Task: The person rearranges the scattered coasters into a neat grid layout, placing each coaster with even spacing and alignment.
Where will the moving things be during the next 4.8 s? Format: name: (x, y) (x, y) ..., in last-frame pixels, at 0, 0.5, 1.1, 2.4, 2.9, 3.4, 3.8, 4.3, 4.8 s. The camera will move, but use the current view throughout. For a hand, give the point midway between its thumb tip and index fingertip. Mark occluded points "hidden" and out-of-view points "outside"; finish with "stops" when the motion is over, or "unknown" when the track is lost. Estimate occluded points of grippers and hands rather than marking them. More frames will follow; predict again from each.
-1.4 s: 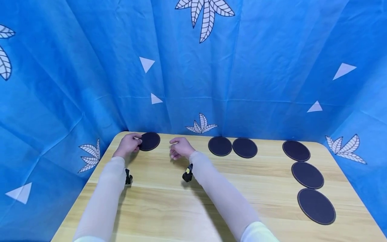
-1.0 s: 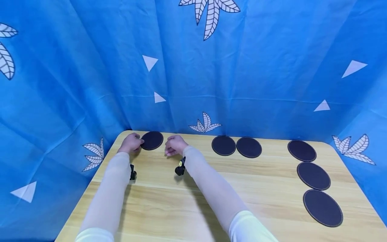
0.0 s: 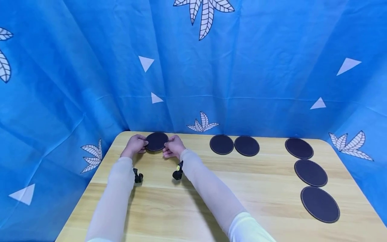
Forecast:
round black coaster: (156, 141) (168, 141) (182, 141) (198, 143) stops
left hand: (143, 141) (156, 141) (170, 140) (188, 142) (188, 142) (188, 141) (188, 141) (188, 141) (201, 141)
right hand: (163, 143) (175, 139) (189, 140) (203, 142) (203, 143) (203, 143) (204, 143) (203, 141) (206, 144)

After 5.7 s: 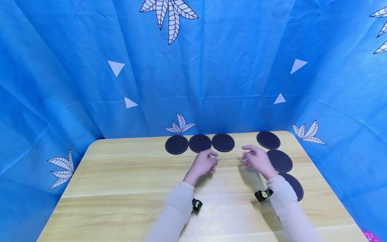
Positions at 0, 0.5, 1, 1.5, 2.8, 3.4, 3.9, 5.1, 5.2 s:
round black coaster: (288, 187) (288, 187) (288, 187) (288, 187) (286, 185) (283, 179) (274, 175) (249, 166) (246, 166)
left hand: (216, 158) (238, 168) (259, 179) (272, 186) (276, 187) (270, 175) (261, 171) (236, 164) (234, 163)
right hand: (242, 151) (273, 162) (292, 174) (298, 183) (297, 185) (294, 177) (285, 174) (257, 164) (255, 163)

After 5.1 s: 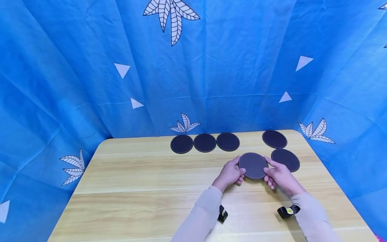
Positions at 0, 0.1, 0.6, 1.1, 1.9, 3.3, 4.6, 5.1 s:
round black coaster: (253, 165) (250, 165) (240, 163) (236, 162) stops
left hand: (240, 163) (238, 163) (229, 161) (222, 161) (223, 160) (236, 160) (269, 163) (277, 165)
right hand: (262, 163) (260, 163) (248, 160) (243, 159) (241, 159) (246, 161) (292, 152) (292, 155)

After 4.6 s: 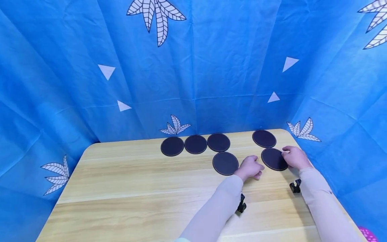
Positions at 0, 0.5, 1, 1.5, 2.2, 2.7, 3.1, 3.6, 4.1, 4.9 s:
round black coaster: (275, 159) (274, 159) (274, 159) (275, 158) (273, 156) (271, 156) (270, 156) (268, 154) (263, 153) (255, 152)
left hand: (260, 163) (267, 165) (269, 166) (266, 161) (261, 157) (259, 155) (258, 154) (256, 153) (251, 151) (243, 150)
right hand: (281, 151) (281, 154) (281, 156) (284, 156) (281, 153) (279, 153) (277, 153) (277, 152) (273, 150) (264, 148)

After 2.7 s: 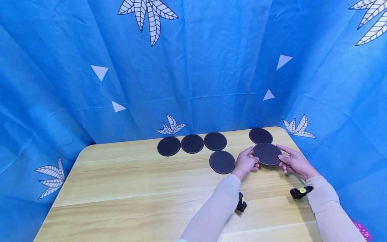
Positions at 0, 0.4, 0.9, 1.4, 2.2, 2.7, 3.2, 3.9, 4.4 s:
round black coaster: (267, 154) (266, 154) (264, 152) (259, 151) (251, 150) (244, 150) (237, 149) (228, 150) (221, 152)
left hand: (255, 153) (254, 152) (252, 151) (248, 149) (239, 148) (232, 147) (225, 148) (217, 148) (209, 151)
right hand: (275, 151) (273, 151) (273, 149) (269, 148) (260, 146) (251, 145) (245, 146) (236, 147) (228, 149)

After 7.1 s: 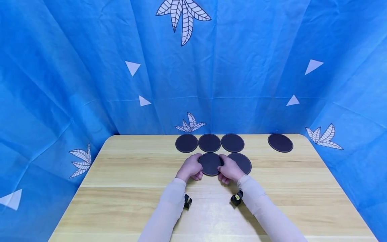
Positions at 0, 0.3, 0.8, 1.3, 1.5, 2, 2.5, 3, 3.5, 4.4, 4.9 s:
left hand: (199, 161) (199, 161) (200, 161) (201, 159) (201, 157) (222, 149) (249, 142) (261, 142) (267, 141) (274, 146) (275, 145)
right hand: (216, 161) (217, 161) (217, 161) (218, 161) (218, 161) (231, 153) (255, 142) (271, 137) (280, 138) (285, 141) (287, 141)

